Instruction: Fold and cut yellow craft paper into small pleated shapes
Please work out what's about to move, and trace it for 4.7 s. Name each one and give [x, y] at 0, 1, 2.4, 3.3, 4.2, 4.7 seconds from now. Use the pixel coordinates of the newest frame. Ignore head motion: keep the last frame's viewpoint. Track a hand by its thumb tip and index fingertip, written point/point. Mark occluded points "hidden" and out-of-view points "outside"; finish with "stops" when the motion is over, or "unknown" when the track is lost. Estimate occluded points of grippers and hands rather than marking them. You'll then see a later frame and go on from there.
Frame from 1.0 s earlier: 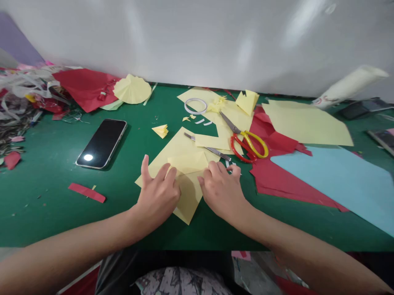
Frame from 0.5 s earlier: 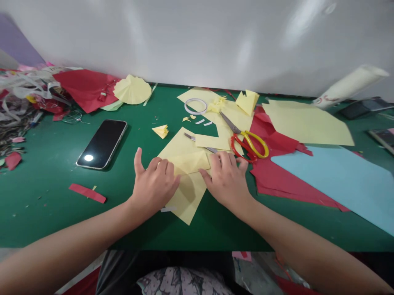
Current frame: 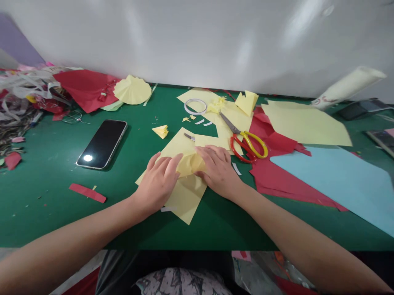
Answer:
left hand: [176, 171]/[182, 157] [169, 173]/[181, 174] [182, 175]/[177, 170] [197, 208]/[198, 175] stops
right hand: [195, 170]/[195, 149] [204, 166]/[200, 168] [202, 161]/[214, 168] [201, 158]/[204, 163] [199, 158]/[200, 155] [200, 157]/[200, 155]

